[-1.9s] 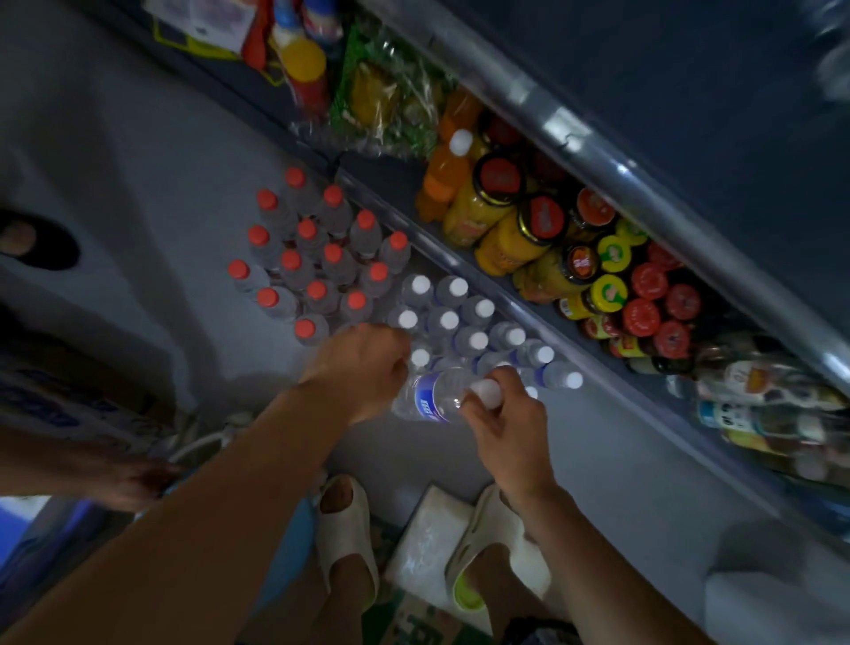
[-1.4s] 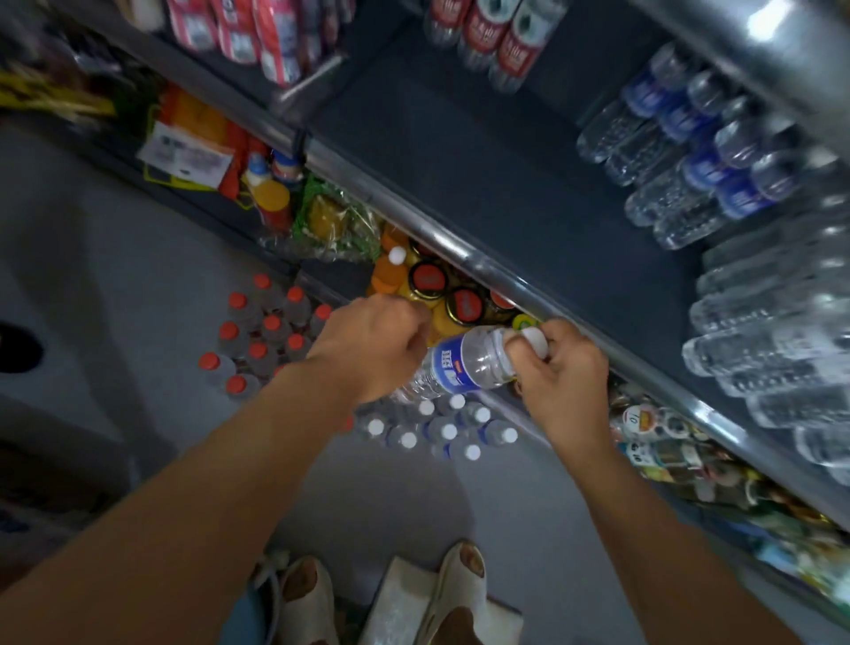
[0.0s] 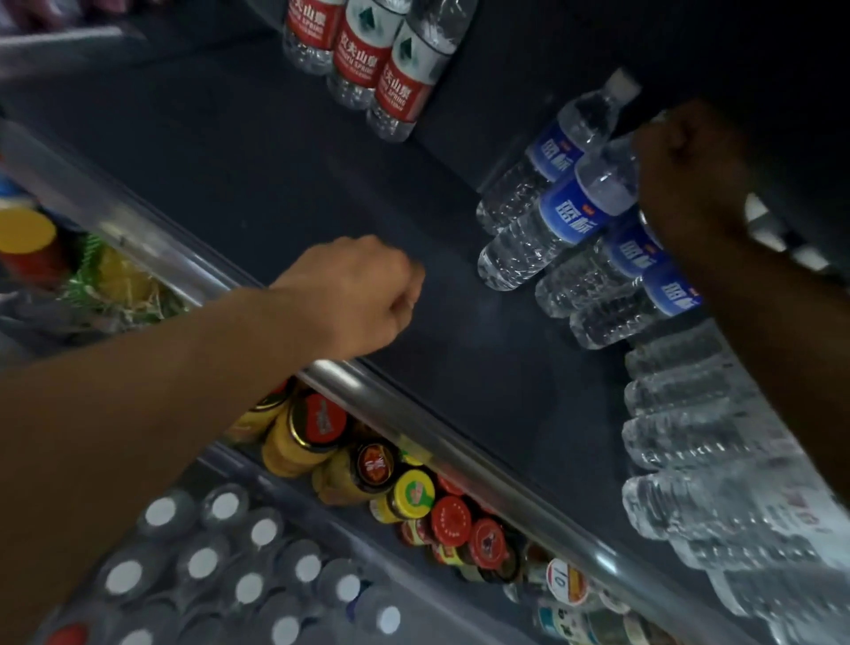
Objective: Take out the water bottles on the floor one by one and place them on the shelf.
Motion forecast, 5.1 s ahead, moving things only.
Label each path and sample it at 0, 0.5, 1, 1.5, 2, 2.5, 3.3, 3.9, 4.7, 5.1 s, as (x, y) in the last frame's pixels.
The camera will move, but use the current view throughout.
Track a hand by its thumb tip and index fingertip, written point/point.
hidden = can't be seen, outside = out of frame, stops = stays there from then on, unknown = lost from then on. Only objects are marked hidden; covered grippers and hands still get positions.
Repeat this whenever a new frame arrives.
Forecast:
blue-label water bottle with white cap: (564, 217) (579, 218) (579, 220) (560, 238) stops
left hand: (409, 298)/(412, 306) (480, 289)/(480, 295) (499, 303)/(501, 307) (367, 409)/(373, 417) (244, 551)/(246, 555) (271, 494)/(270, 496) (101, 555)/(83, 566) outside (113, 636)/(116, 621) (127, 589)/(104, 584)
right hand: (655, 123)/(651, 141) (647, 134)/(666, 129) (647, 157)/(697, 136) (491, 334)/(513, 309) (369, 514)/(381, 483) (393, 495)/(397, 452) (203, 625)/(248, 576) outside (131, 640)/(158, 579) (105, 642)/(135, 597)

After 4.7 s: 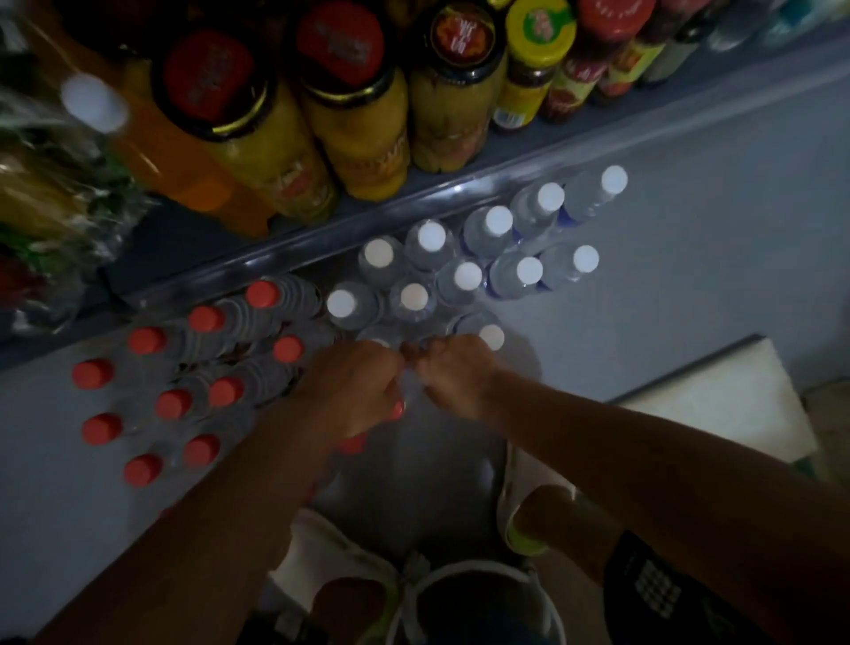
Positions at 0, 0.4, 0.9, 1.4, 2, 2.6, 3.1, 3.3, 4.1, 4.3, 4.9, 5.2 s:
blue-label water bottle with white cap: (426, 362) (422, 359) (436, 363) (464, 327) hidden hidden hidden hidden hidden hidden hidden hidden
left hand: (412, 380)/(403, 374) (385, 357)/(365, 368) (363, 346)/(358, 352) (344, 348)/(340, 351) unknown
right hand: (427, 373)/(399, 338) (414, 387)/(399, 357) (432, 355)/(436, 337) (449, 338)/(468, 300) unknown

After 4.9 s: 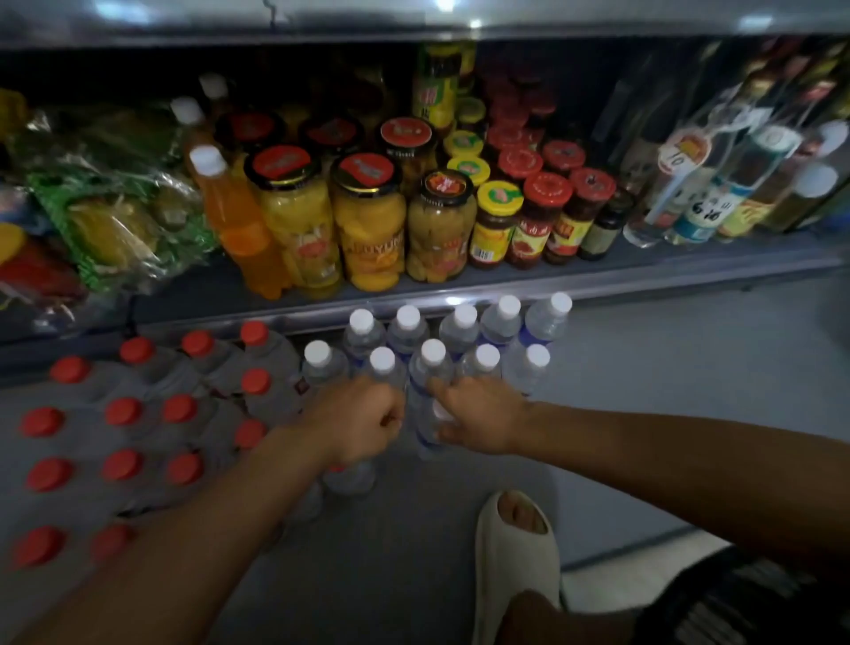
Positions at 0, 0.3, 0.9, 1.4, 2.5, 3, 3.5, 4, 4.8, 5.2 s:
blue-label water bottle with white cap: (433, 426) (433, 429) (464, 352) (537, 56) outside outside stops
left hand: (396, 419)/(385, 431) (394, 432)/(391, 440) (405, 319)/(407, 326) outside outside outside (379, 88)/(382, 99) (442, 365)/(437, 376) (454, 457)/(449, 457) (451, 445)/(446, 448)
right hand: (433, 423)/(426, 379) (442, 418)/(429, 386) (460, 292)/(502, 284) outside outside outside outside (488, 338)/(488, 322) (488, 368)/(499, 335) (479, 358)/(481, 331)

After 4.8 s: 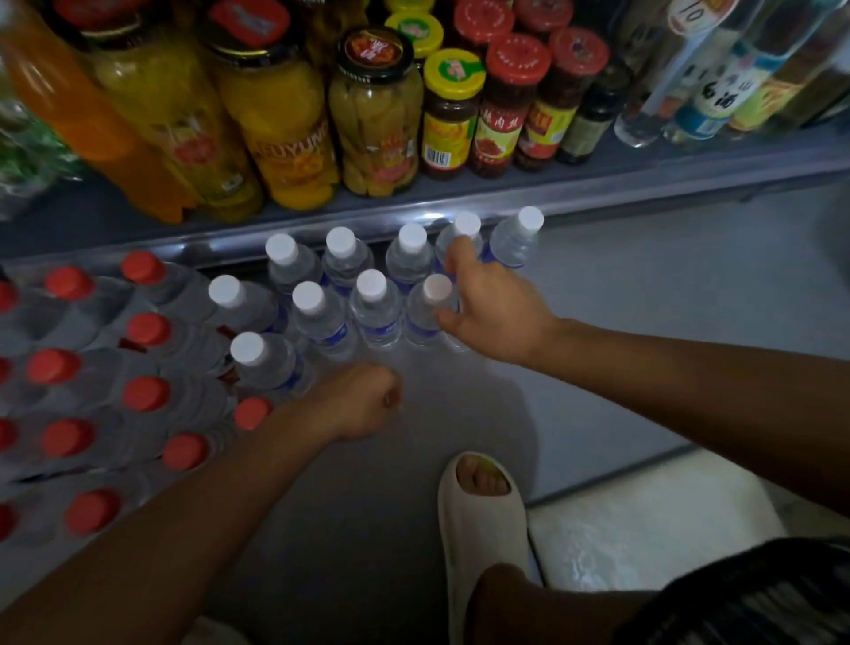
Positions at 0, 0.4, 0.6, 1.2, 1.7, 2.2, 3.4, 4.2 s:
blue-label water bottle with white cap: (428, 314) (424, 312) (427, 320) (436, 141) hidden hidden outside hidden
left hand: (400, 405)/(396, 405) (396, 393)/(391, 396) (389, 384)/(382, 391) (312, 231)/(314, 241) unknown
right hand: (436, 306)/(449, 265) (429, 293)/(432, 259) (433, 287)/(435, 258) outside unknown

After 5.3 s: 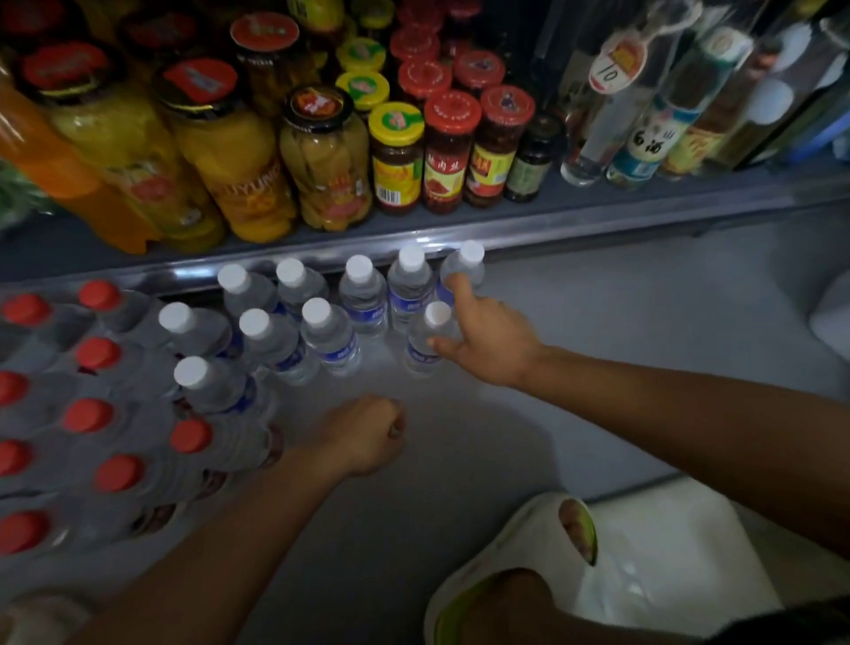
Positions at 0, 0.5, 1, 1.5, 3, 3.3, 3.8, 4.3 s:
blue-label water bottle with white cap: (428, 339) (426, 344) (436, 395) (476, 232) outside outside outside outside
left hand: (404, 434)/(403, 426) (376, 436)/(374, 432) (356, 426)/(354, 418) (294, 228)/(291, 239) outside outside outside outside
right hand: (428, 336)/(448, 289) (420, 333)/(422, 302) (424, 366)/(440, 345) outside unknown

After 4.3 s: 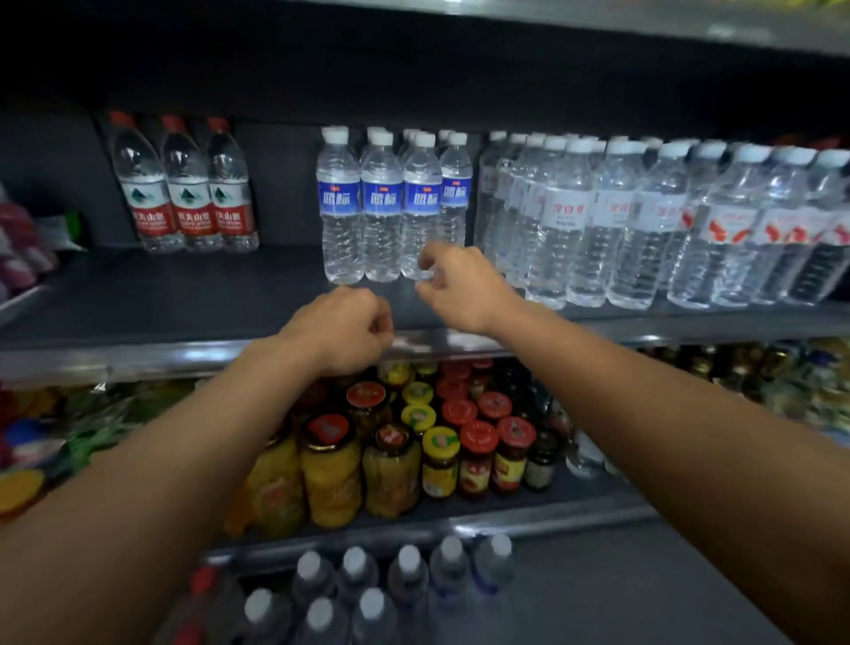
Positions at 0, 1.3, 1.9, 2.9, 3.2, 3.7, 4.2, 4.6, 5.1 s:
blue-label water bottle with white cap: (373, 618) (373, 618) outside (538, 460) (519, 274) (478, 204) (463, 204) (463, 205) (476, 203)
left hand: (389, 336)/(392, 339) outside outside (460, 450)/(452, 454) (453, 294)/(448, 300) (429, 249)/(425, 257) (424, 263)/(424, 270) (427, 270)/(427, 274) (451, 324)/(448, 327)
right hand: (419, 279)/(426, 270) (385, 635)/(389, 586) (381, 627)/(383, 594) (523, 380)/(553, 376) (516, 180)/(539, 189) (471, 131)/(493, 143) (457, 138)/(476, 147) (450, 139)/(470, 140) (478, 264)/(479, 255)

